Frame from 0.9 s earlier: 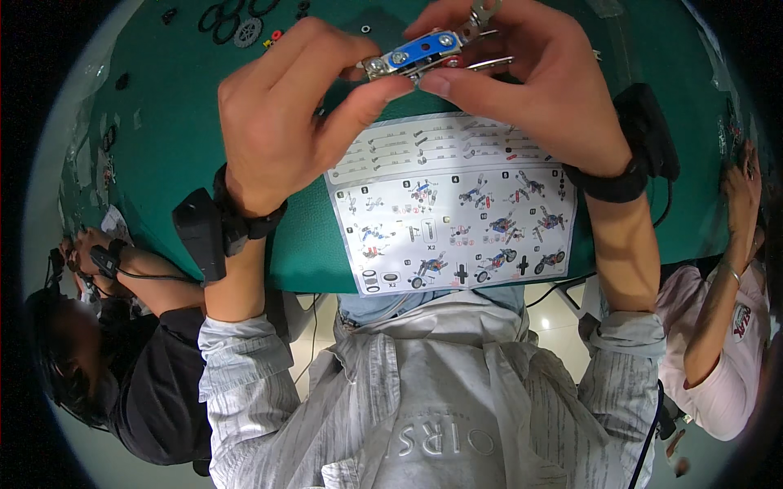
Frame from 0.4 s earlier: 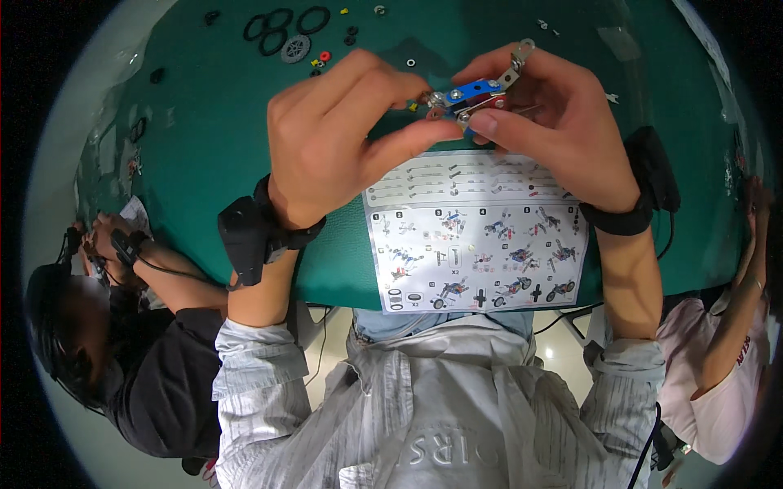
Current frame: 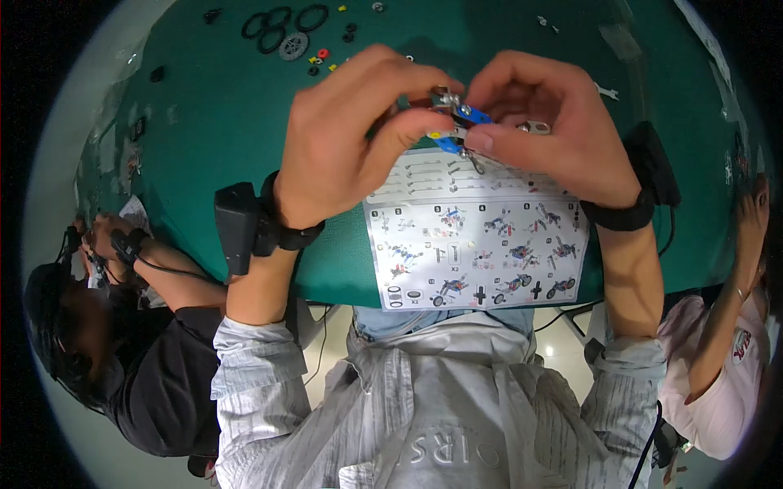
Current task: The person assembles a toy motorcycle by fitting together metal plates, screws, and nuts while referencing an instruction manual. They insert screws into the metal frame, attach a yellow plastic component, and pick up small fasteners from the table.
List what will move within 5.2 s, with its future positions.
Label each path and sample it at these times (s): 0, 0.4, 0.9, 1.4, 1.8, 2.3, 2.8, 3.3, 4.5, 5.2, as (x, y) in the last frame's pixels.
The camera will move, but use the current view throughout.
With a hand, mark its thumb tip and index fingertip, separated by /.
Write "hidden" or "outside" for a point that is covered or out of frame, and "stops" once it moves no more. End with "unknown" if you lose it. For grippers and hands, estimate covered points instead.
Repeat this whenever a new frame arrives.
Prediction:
blue and silver toy motorcycle frame: (469, 121) (468, 115) (477, 107) (487, 102) (481, 97) (460, 103) (458, 93) (456, 103) (458, 93) (561, 21)
left hand: (449, 127)/(442, 87) (424, 112)/(428, 85) (433, 121)/(434, 80) (441, 131)/(442, 99) (428, 127)/(424, 93) (413, 97)/(411, 62) (395, 85)/(395, 54) (413, 92)/(413, 66) (386, 103)/(389, 60) (390, 68)/(399, 43)
right hand: (472, 151)/(462, 109) (469, 139)/(457, 98) (472, 137)/(462, 91) (491, 119)/(479, 80) (487, 117)/(474, 67) (473, 127)/(455, 84) (467, 114)/(456, 81) (463, 126)/(454, 87) (467, 109)/(468, 75) (569, 19)/(567, 2)

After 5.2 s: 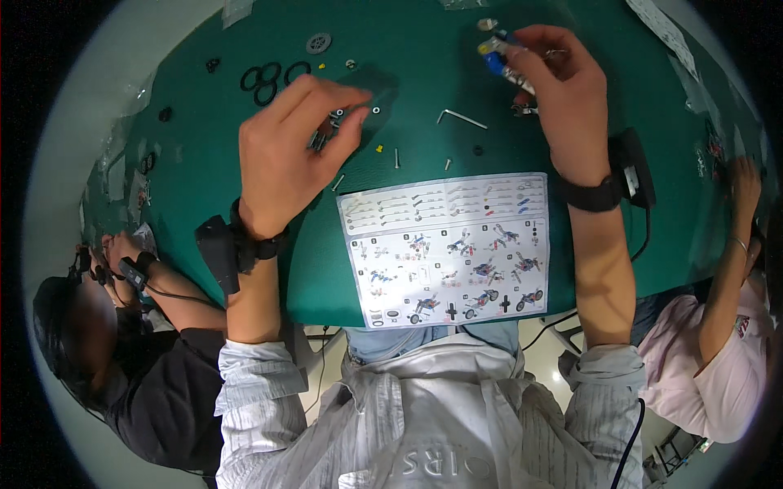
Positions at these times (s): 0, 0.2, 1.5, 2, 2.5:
blue and silver toy motorcycle frame: (504, 57) (525, 46) (447, 99) (434, 125) (436, 126)
left hand: (361, 120)/(365, 100) (413, 82)/(421, 65) (373, 119)/(375, 107) (385, 142)/(393, 132) (396, 143)/(406, 130)
right hand: (509, 54)/(510, 38) (534, 39)/(537, 29) (451, 101)/(464, 92) (437, 141)/(440, 114) (437, 141)/(440, 114)

